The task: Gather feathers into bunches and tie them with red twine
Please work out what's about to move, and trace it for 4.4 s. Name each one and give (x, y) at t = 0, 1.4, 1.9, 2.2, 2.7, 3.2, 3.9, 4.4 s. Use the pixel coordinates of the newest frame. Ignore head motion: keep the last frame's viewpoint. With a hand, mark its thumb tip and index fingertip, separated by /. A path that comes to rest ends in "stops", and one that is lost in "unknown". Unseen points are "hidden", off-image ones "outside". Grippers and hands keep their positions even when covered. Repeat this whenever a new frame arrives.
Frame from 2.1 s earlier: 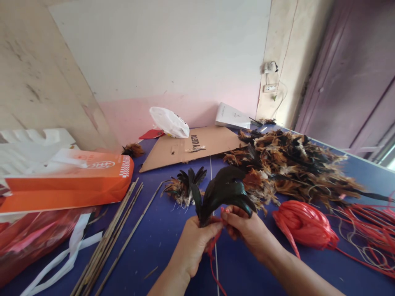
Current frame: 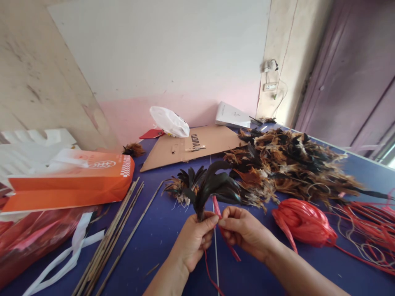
bunch of glossy black feathers: (211, 187) (213, 188) (214, 191) (214, 191) (216, 191) (171, 181) (211, 187) (214, 190)
loose length of red twine: (223, 230) (229, 226) (227, 231) (228, 230) (228, 232) (238, 222) (226, 227) (221, 234)
left hand: (218, 215)/(215, 219) (220, 219)/(214, 221) (221, 221)/(215, 223) (221, 220)/(216, 223) (223, 219)/(219, 225) (183, 194)/(175, 207) (215, 218)/(210, 218) (221, 217)/(218, 222)
right hand: (220, 220)/(226, 221) (223, 212)/(227, 216) (223, 213)/(227, 219) (222, 216)/(225, 219) (223, 219)/(225, 219) (238, 220)/(241, 225) (236, 217)/(236, 213) (217, 217)/(219, 218)

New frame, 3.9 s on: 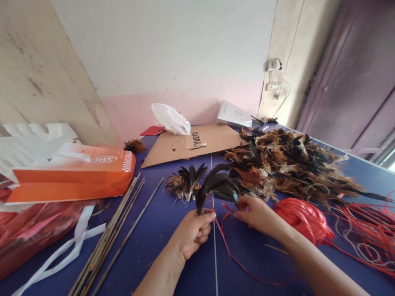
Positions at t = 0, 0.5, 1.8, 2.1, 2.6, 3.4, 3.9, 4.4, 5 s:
bunch of glossy black feathers: (212, 184) (214, 187) (229, 200) (228, 200) (227, 198) (204, 187) (202, 189) (203, 192) (216, 193)
loose length of red twine: (225, 224) (220, 230) (241, 266) (240, 269) (237, 266) (225, 248) (224, 247) (225, 247) (228, 250)
left hand: (215, 214)/(210, 214) (221, 213)/(218, 218) (224, 224)/(234, 232) (225, 225)/(233, 235) (226, 223)/(232, 230) (216, 210)/(219, 215) (215, 209)/(217, 215) (220, 214)/(221, 221) (223, 218)/(223, 230)
right hand: (235, 214)/(235, 210) (217, 213)/(218, 215) (224, 214)/(232, 225) (224, 218)/(232, 229) (223, 216)/(227, 224) (217, 221)/(220, 226) (217, 222)/(220, 226) (217, 224)/(222, 228) (224, 214)/(224, 216)

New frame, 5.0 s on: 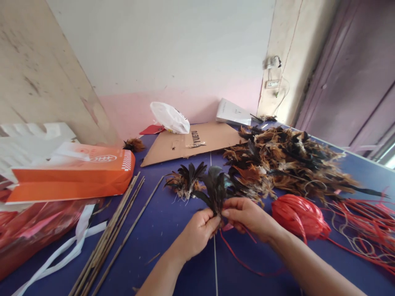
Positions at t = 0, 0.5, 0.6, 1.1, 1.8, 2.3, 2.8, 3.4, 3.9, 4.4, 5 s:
bunch of glossy black feathers: (215, 191) (223, 189) (223, 189) (226, 189) (215, 171) (204, 165) (226, 183) (223, 190) (234, 208) (241, 213) (223, 180)
loose length of red twine: (227, 245) (227, 246) (227, 246) (227, 247) (225, 238) (226, 238) (226, 240) (229, 240) (236, 249) (232, 252) (231, 246)
left hand: (222, 215)/(223, 226) (223, 217)/(225, 228) (223, 218)/(225, 230) (226, 220)/(230, 225) (208, 203)/(213, 207) (201, 201)/(206, 203) (216, 211)/(221, 216) (216, 213)/(217, 225) (223, 225)/(227, 238) (221, 220)/(229, 218) (211, 204)/(209, 203)
right hand: (223, 211)/(223, 212) (220, 208)/(226, 212) (220, 209)/(226, 213) (220, 209)/(228, 218) (232, 209)/(227, 203) (228, 216)/(222, 204) (226, 211)/(223, 201) (226, 215)/(227, 222) (222, 209)/(226, 215) (219, 202)/(221, 202) (220, 215)/(213, 193)

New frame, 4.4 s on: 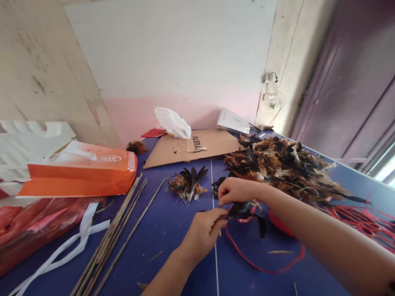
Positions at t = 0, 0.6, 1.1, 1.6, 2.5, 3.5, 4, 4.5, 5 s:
bunch of glossy black feathers: (242, 212) (226, 181) (218, 177) (225, 182) (237, 205) (227, 184) (228, 190) (230, 193) (248, 201)
loose length of red twine: (235, 245) (235, 237) (251, 233) (262, 241) stops
left hand: (224, 218)/(230, 216) (215, 203)/(213, 203) (208, 199)/(206, 200) (215, 203)/(216, 205) (231, 225)/(236, 227) (218, 205)/(218, 206) (218, 210)/(220, 210) (221, 214)/(223, 213) (228, 219)/(227, 224)
right hand: (221, 203)/(223, 203) (222, 214)/(216, 194) (250, 212)/(256, 218) (222, 213)/(218, 196) (230, 208)/(228, 217) (222, 211)/(217, 207) (224, 213)/(223, 221) (220, 224)/(215, 230) (227, 216)/(217, 208)

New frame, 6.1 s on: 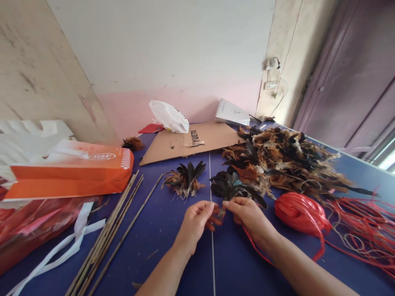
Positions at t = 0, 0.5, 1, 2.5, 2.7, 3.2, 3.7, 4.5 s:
bunch of glossy black feathers: (230, 188) (233, 190) (224, 191) (209, 198) (209, 198) (211, 197) (221, 201) (224, 198)
left hand: (216, 205)/(220, 207) (221, 224)/(238, 215) (227, 226)/(238, 229) (218, 216)/(221, 225) (218, 215)/(221, 224) (219, 223)/(220, 220) (218, 222)/(224, 224) (219, 219)/(225, 218)
right hand: (224, 201)/(230, 211) (225, 202)/(232, 211) (220, 210)/(229, 218) (221, 210)/(220, 215) (224, 218)/(222, 217) (225, 223)/(224, 226) (225, 218)/(218, 219) (224, 217)/(216, 219)

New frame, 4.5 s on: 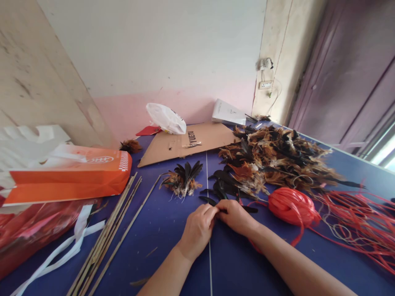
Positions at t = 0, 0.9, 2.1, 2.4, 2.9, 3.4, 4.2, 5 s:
bunch of glossy black feathers: (219, 196) (218, 196) (186, 169) (178, 176) stops
single black feather: hidden hidden hidden hidden (232, 183) (225, 178) (199, 180) (211, 176)
single black feather: hidden hidden hidden hidden hidden hidden (231, 179) (222, 174)
left hand: (215, 215)/(221, 214) (212, 214)/(217, 216) (188, 191)/(186, 191) (177, 192)/(175, 186) (209, 204)/(215, 201) (230, 203)/(231, 201) (222, 201)/(221, 200) (221, 202)/(223, 203)
right hand: (220, 214)/(213, 216) (223, 216)/(218, 217) (224, 207)/(217, 207) (245, 190)/(242, 191) (250, 192)/(248, 195) (230, 193)/(230, 198) (246, 189)/(246, 192) (226, 195)/(228, 197)

